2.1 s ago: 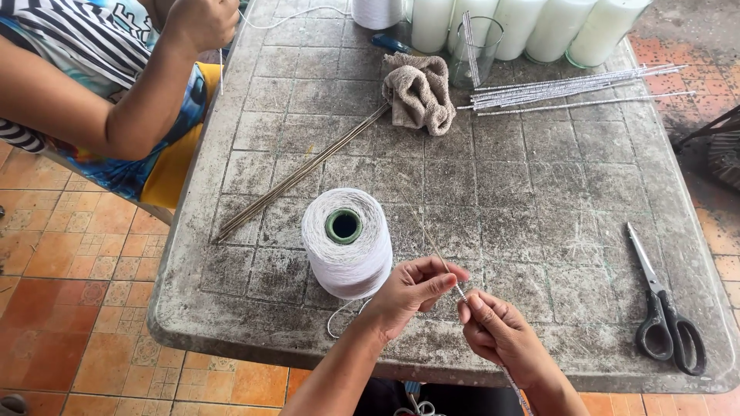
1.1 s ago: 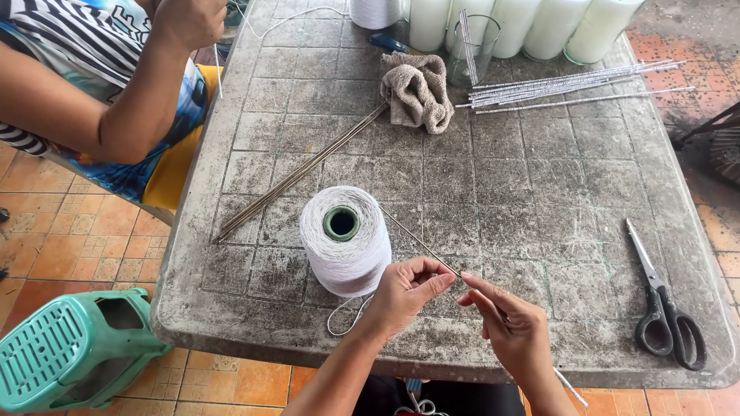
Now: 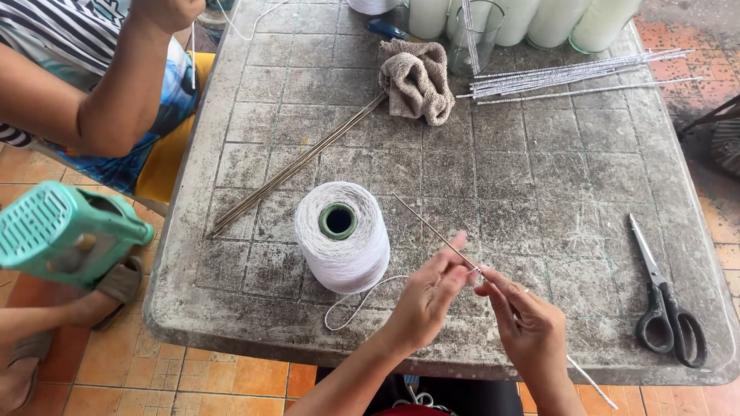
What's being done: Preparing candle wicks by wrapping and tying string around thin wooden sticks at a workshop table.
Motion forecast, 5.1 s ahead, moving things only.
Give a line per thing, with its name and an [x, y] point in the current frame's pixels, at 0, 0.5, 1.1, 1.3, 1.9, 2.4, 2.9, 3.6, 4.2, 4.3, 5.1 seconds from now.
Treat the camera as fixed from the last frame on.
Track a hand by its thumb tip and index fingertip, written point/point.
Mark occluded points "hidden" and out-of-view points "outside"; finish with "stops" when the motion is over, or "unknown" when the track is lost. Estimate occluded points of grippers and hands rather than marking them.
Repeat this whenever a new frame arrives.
thin stick partly wrapped in white string: [495, 283] [504, 288] [505, 287] [495, 287] [468, 290] [470, 298] [469, 293] [470, 283] [473, 288] stops
strand of white string: [353, 310] [354, 308] [353, 311] [353, 315] [344, 324] [343, 322] [340, 316] [342, 311] stops
left hand: [464, 278]/[469, 272] [476, 278]/[473, 253] [465, 275]/[468, 276] [461, 274]/[464, 274] [461, 282]/[453, 282] [455, 276]/[457, 267] [455, 276]/[462, 274] [455, 273]/[453, 276] stops
right hand: [485, 297]/[487, 270] [489, 288]/[487, 269] [482, 282]/[484, 269] [477, 287]/[481, 270] [463, 295]/[457, 300] [466, 289]/[451, 301] [472, 290]/[466, 318] [471, 285]/[489, 314] [472, 289]/[474, 315] stops

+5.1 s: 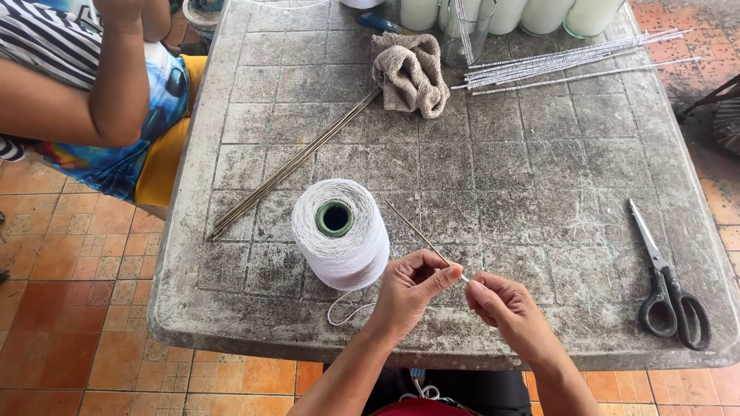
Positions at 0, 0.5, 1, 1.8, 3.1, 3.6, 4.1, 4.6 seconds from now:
left hand: [458, 273]/[453, 278] [453, 266]/[450, 272] [456, 269]/[451, 273] [451, 266]/[449, 270] [449, 261]/[446, 266] [447, 267]/[453, 260] [444, 265]/[449, 259] [445, 271]/[451, 264]
right hand: [472, 284]/[478, 312] [464, 290]/[468, 282] [470, 284]/[468, 282] [470, 283]/[467, 279] [463, 288]/[469, 279] [471, 282]/[462, 292] [461, 288]/[462, 279] [464, 286]/[458, 293]

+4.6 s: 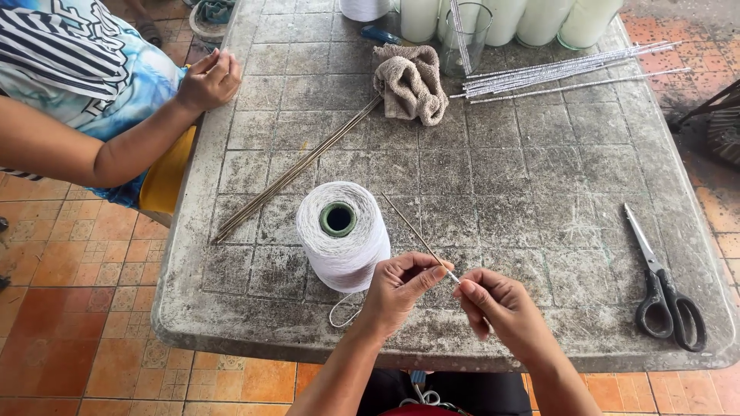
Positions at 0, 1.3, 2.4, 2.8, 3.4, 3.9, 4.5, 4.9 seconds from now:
strand of white string: [345, 319] [349, 314] [352, 315] [347, 318] [355, 314] [355, 313] [371, 292] [442, 268]
left hand: [443, 274]/[449, 268] [455, 283]/[441, 283] [449, 287]/[437, 286] [441, 270]/[445, 269] [448, 278]/[443, 280] [449, 279]/[452, 273] [444, 275]/[449, 265] [443, 272]/[450, 258]
right hand: [462, 290]/[456, 297] [463, 293]/[459, 317] [452, 294]/[444, 318] [456, 286]/[451, 270] [455, 288]/[451, 290] [459, 284]/[456, 289] [463, 278]/[449, 292] [466, 274]/[450, 289]

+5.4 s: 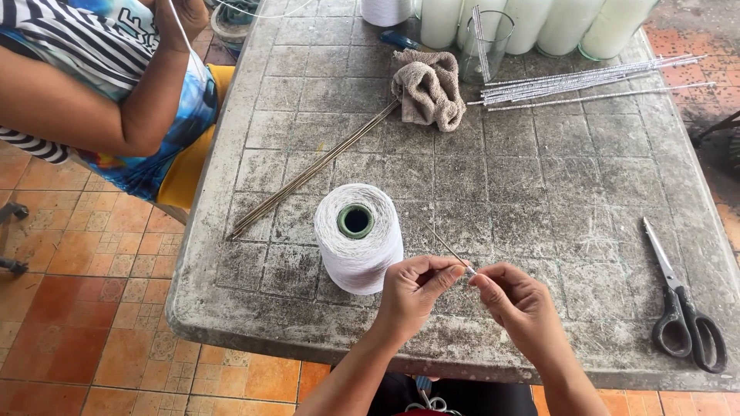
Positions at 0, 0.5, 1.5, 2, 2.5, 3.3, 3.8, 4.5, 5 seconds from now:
thin stick partly wrapped in white string: [496, 295] [505, 299] [507, 296] [506, 297] [507, 301] [511, 305] [504, 307] [508, 303] [501, 305]
strand of white string: [462, 269] [466, 265] [466, 267] [465, 269] [468, 270] [466, 266] [469, 271] [473, 273] [390, 291]
left hand: [460, 275]/[464, 266] [460, 273]/[460, 274] [465, 274]/[479, 262] [465, 281]/[468, 267] [465, 279]/[468, 277] [465, 275]/[470, 268] [469, 276]/[473, 271] [471, 279]/[476, 274] [464, 282]/[463, 281]
right hand: [479, 286]/[470, 289] [479, 285]/[471, 264] [480, 293]/[470, 271] [480, 297]/[473, 276] [478, 290]/[476, 286] [479, 285]/[473, 282] [472, 287]/[464, 287] [474, 289]/[477, 288] [469, 301]/[473, 293]

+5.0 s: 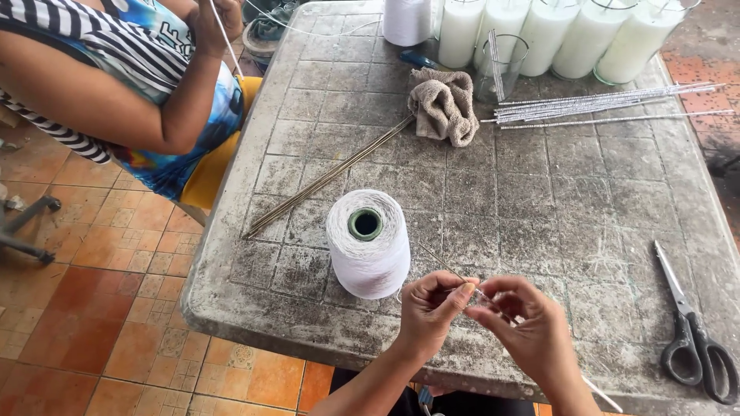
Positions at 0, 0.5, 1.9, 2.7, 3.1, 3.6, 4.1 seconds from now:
strand of white string: [400, 296] [469, 280] [472, 280] [471, 279] [470, 280] [468, 284] [470, 290]
left hand: [472, 291]/[472, 290] [467, 289]/[469, 285] [471, 285]/[472, 287] [468, 285]/[474, 278] [466, 282]/[475, 277] [465, 281]/[459, 283] [469, 287]/[456, 293]
right hand: [477, 311]/[481, 303] [479, 303]/[481, 302] [479, 303]/[482, 297] [486, 295]/[477, 298] [479, 294]/[471, 296] [475, 298]/[467, 314] [474, 302]/[469, 324]

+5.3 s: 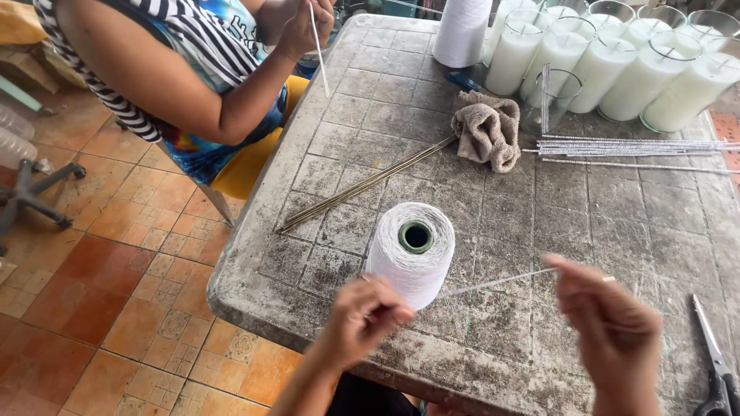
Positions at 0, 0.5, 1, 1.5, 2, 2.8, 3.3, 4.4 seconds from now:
thin stick partly wrapped in white string: [604, 326] [696, 334] outside [647, 352] [606, 359] [584, 352] [581, 349] [586, 354]
strand of white string: [480, 285] [520, 282] [554, 279] [454, 387] [484, 380] [480, 374] [477, 367] [477, 368]
left hand: [409, 314]/[407, 317] [461, 303]/[464, 314] [520, 198]/[538, 213] [575, 326]/[578, 269] [551, 307]/[559, 300] [528, 303]/[536, 298] [524, 296]/[535, 291] [526, 302]/[531, 289]

